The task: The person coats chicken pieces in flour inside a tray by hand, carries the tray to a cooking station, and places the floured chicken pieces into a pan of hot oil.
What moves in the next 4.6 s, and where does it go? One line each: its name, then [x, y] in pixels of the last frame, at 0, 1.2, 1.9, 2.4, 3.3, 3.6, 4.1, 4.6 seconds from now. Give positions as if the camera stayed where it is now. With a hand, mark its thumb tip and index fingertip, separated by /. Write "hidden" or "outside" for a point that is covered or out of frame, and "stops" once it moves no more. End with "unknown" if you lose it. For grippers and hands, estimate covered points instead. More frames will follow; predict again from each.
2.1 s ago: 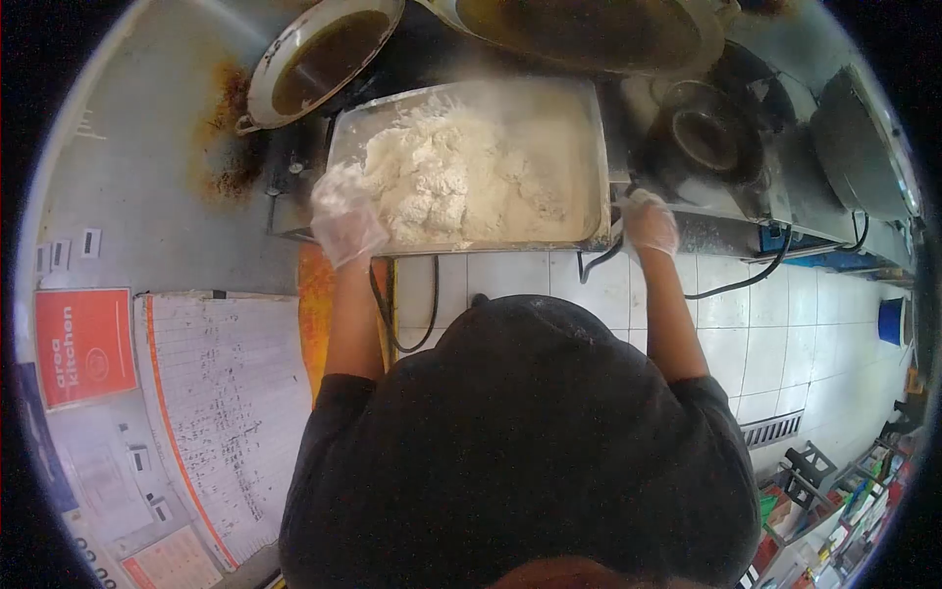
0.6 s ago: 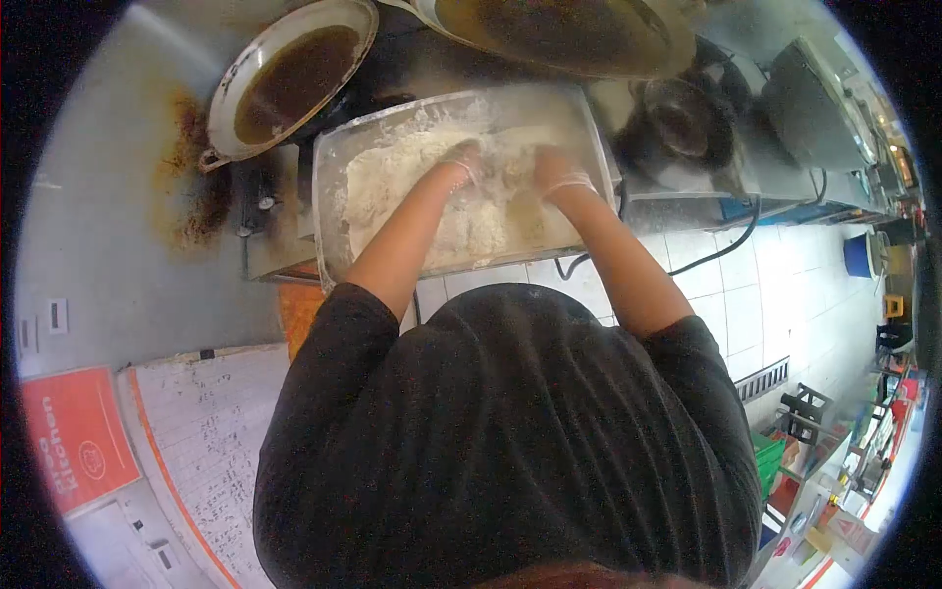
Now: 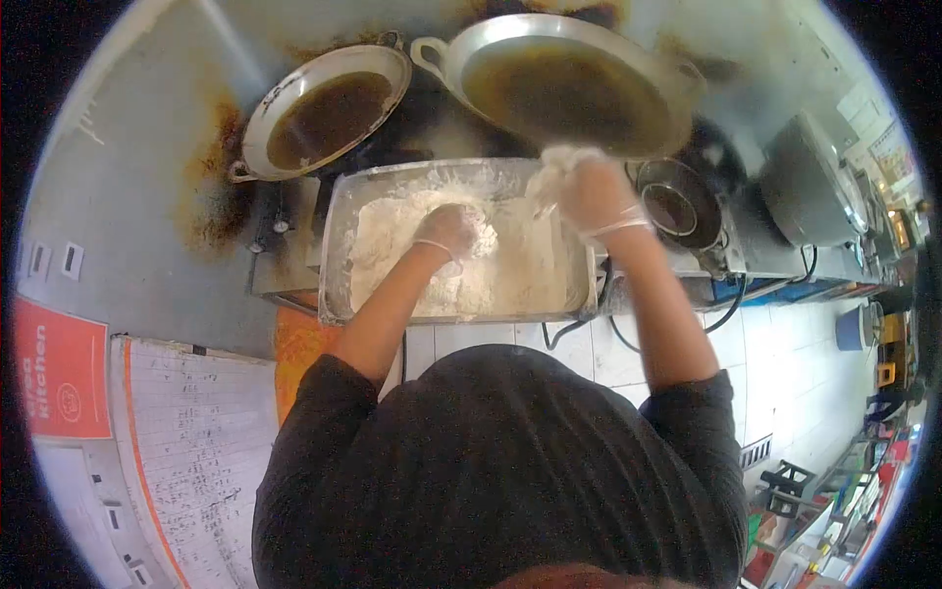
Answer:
floured chicken piece: [549, 183] [607, 135] hidden hidden hidden hidden hidden hidden
floured chicken piece: [478, 233] [534, 116] hidden hidden hidden hidden hidden hidden
floured chicken piece: hidden hidden hidden hidden [494, 236] [499, 217] [485, 213] [580, 107]
floured chicken piece: hidden hidden hidden hidden [408, 230] [404, 214] [456, 213] [445, 227]
left hand: [474, 228]/[464, 226] [526, 106]/[518, 89] [408, 232]/[397, 236] [407, 225]/[396, 221] [397, 232]/[399, 223] [407, 216]/[399, 216] [459, 219]/[447, 216] [438, 223]/[425, 219]
right hand: [558, 178]/[556, 166] [579, 261]/[577, 255] [468, 240]/[477, 234] [449, 224]/[468, 217] [500, 245]/[503, 238] [495, 233]/[504, 226] [485, 223]/[495, 216] [600, 90]/[607, 81]

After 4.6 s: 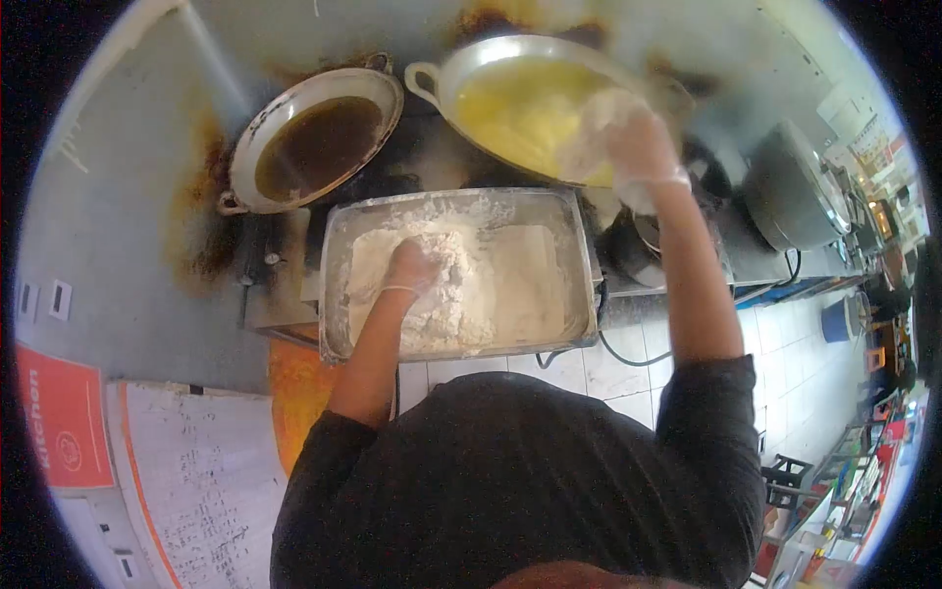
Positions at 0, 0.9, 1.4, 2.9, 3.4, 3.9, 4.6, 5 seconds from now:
floured chicken piece: [586, 144] [676, 162] hidden hidden hidden hidden hidden hidden
floured chicken piece: [446, 262] [533, 128] [525, 133] hidden hidden hidden hidden hidden
floured chicken piece: hidden hidden hidden hidden hidden [460, 251] [465, 230] [491, 201]
floured chicken piece: hidden hidden hidden hidden [393, 252] [375, 237] [426, 228] [416, 232]
left hand: [439, 259]/[425, 255] [525, 120]/[519, 111] [501, 108]/[490, 94] [395, 257]/[390, 254] [387, 260]/[377, 253] [384, 237]/[380, 240] [442, 230]/[427, 238] [424, 225]/[411, 238]
right hand: [605, 128]/[610, 117] [677, 233]/[688, 206] [652, 323]/[660, 303] [430, 299]/[443, 275] [453, 265]/[475, 260] [451, 261]/[470, 249] [456, 242]/[478, 234] [494, 195]/[508, 187]

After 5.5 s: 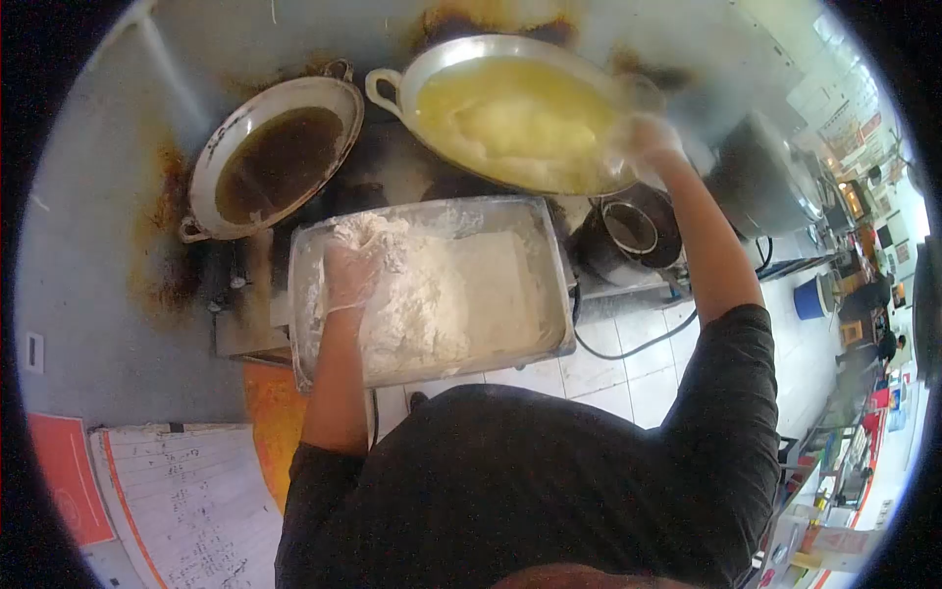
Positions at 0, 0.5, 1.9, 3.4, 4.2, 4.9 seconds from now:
floured chicken piece: [368, 239] [522, 104] hidden hidden hidden hidden
floured chicken piece: hidden hidden hidden [434, 302] [423, 286] [542, 159]
floured chicken piece: hidden hidden hidden [358, 305] [397, 288] [374, 288]
left hand: [381, 236]/[373, 239] [529, 79]/[518, 69] [391, 319]/[366, 304] [363, 302]/[348, 290] [393, 282]/[385, 272] [375, 289]/[363, 277]
right hand: [612, 146]/[622, 142] [690, 173]/[692, 158] [486, 359]/[489, 330] [430, 303]/[444, 294] [427, 284]/[433, 279] [544, 141]/[552, 135]

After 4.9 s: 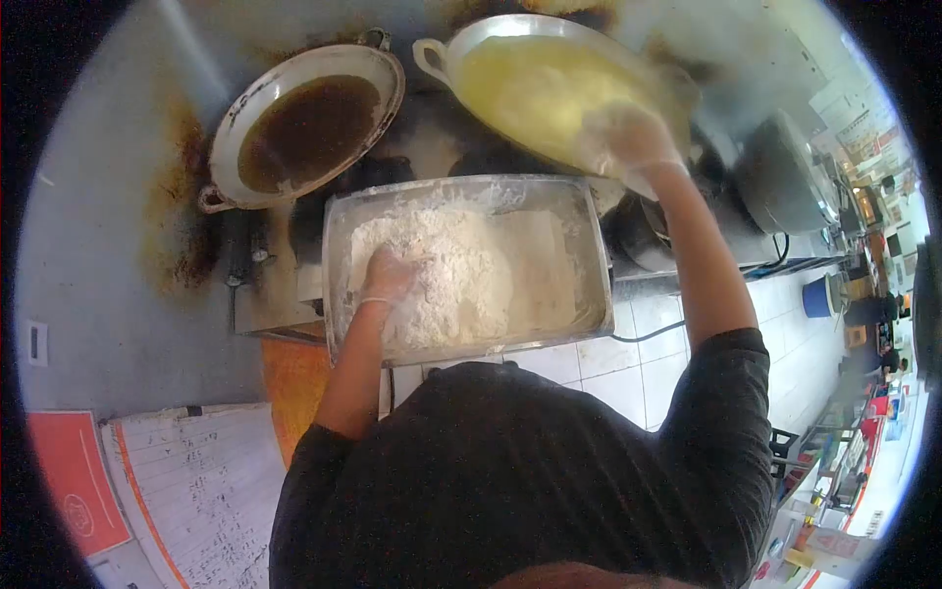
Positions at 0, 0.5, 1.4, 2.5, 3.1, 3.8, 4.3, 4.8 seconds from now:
floured chicken piece: [417, 262] [468, 121] [545, 104] hidden hidden hidden hidden hidden
floured chicken piece: hidden hidden hidden hidden [436, 262] [464, 244] [532, 253] [681, 159]
floured chicken piece: hidden hidden hidden hidden [382, 233] [430, 243] [502, 245] [471, 254]
left hand: [419, 263]/[405, 250] [466, 123]/[478, 98] [520, 99]/[503, 87] [393, 275]/[383, 275] [397, 260]/[385, 245] [429, 249]/[413, 246] [508, 250]/[490, 252] [479, 250]/[454, 253]
right hand: [602, 126]/[607, 120] [658, 160]/[665, 144] [658, 311]/[662, 298] [428, 272]/[441, 252] [442, 268]/[458, 247] [479, 243]/[482, 241] [544, 257]/[545, 255] [687, 147]/[684, 143]

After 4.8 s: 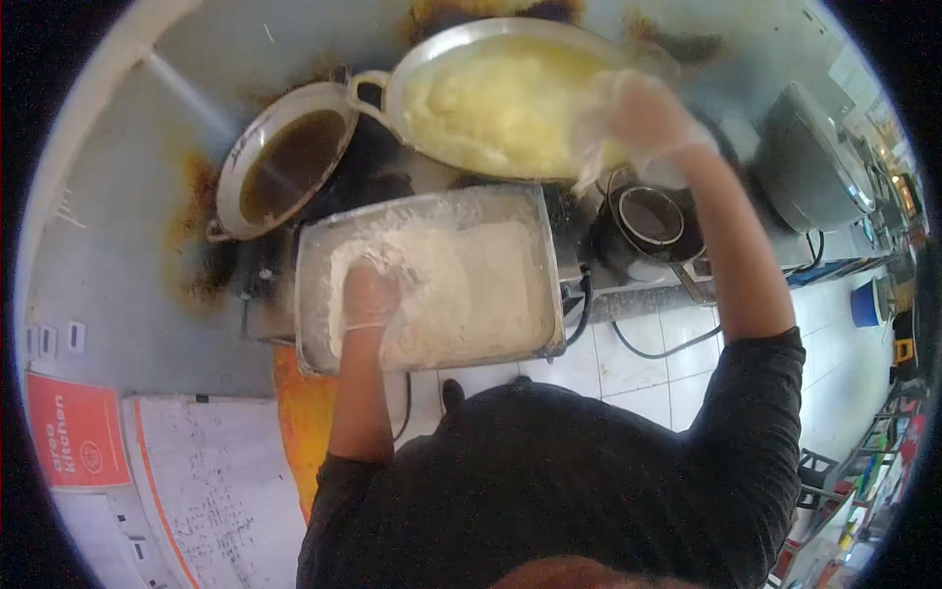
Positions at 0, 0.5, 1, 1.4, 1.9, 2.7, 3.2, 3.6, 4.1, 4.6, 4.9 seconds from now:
floured chicken piece: [592, 140] [627, 119] hidden hidden hidden hidden hidden hidden hidden hidden hidden
floured chicken piece: [395, 274] [397, 177] [611, 109] [590, 99] hidden hidden hidden hidden hidden hidden hidden
floured chicken piece: hidden hidden hidden hidden hidden hidden hidden hidden hidden [393, 259] [373, 255]
left hand: [399, 270]/[380, 274] [390, 177]/[383, 166] [594, 95]/[582, 81] [596, 81]/[585, 70] [423, 169]/[423, 159] [378, 305]/[368, 301] [397, 294]/[391, 275] [390, 287]/[384, 271] [390, 285]/[381, 280] [383, 263]/[390, 258] [376, 264]/[383, 264]
right hand: [593, 123]/[595, 119] [644, 111]/[658, 106] [777, 275]/[780, 252] [768, 382]/[779, 368] [647, 347]/[654, 331] [402, 289]/[418, 278] [396, 279]/[419, 254] [412, 277]/[417, 261] [412, 331]/[422, 303] [390, 327]/[395, 293] [393, 324]/[408, 300]

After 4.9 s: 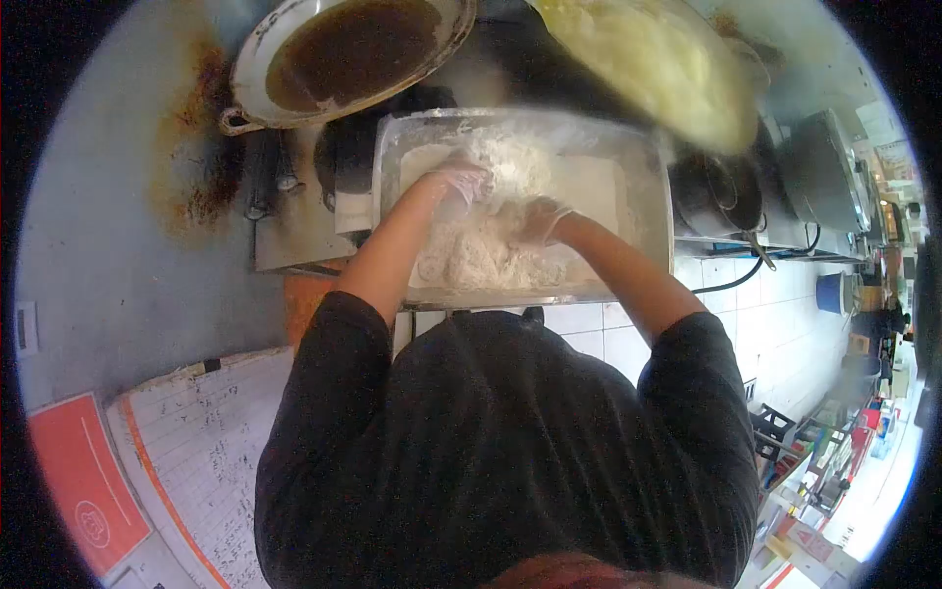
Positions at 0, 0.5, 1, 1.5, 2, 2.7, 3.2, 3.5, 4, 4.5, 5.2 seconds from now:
floured chicken piece: [483, 165] [484, 170] [478, 159] [472, 161] [476, 153] [464, 152] [461, 149] [472, 141] [477, 156] [471, 153] [484, 160]
left hand: [489, 176]/[490, 177] [485, 195]/[466, 185] [479, 179]/[465, 165] [483, 185]/[465, 172] [474, 163]/[467, 162] [468, 162]/[453, 147] [468, 160]/[454, 153] [482, 159]/[465, 149] [480, 172]/[468, 161] [467, 160]/[451, 160] [489, 164]/[469, 152]
right hand: [510, 249]/[515, 221] [527, 247]/[532, 231] [514, 203]/[520, 200] [541, 181]/[543, 181] [507, 194]/[520, 179] [485, 217]/[499, 194] [539, 181]/[532, 180] [546, 178]/[556, 169] [554, 182]/[565, 172] [508, 202]/[499, 190] [538, 163]/[549, 160]

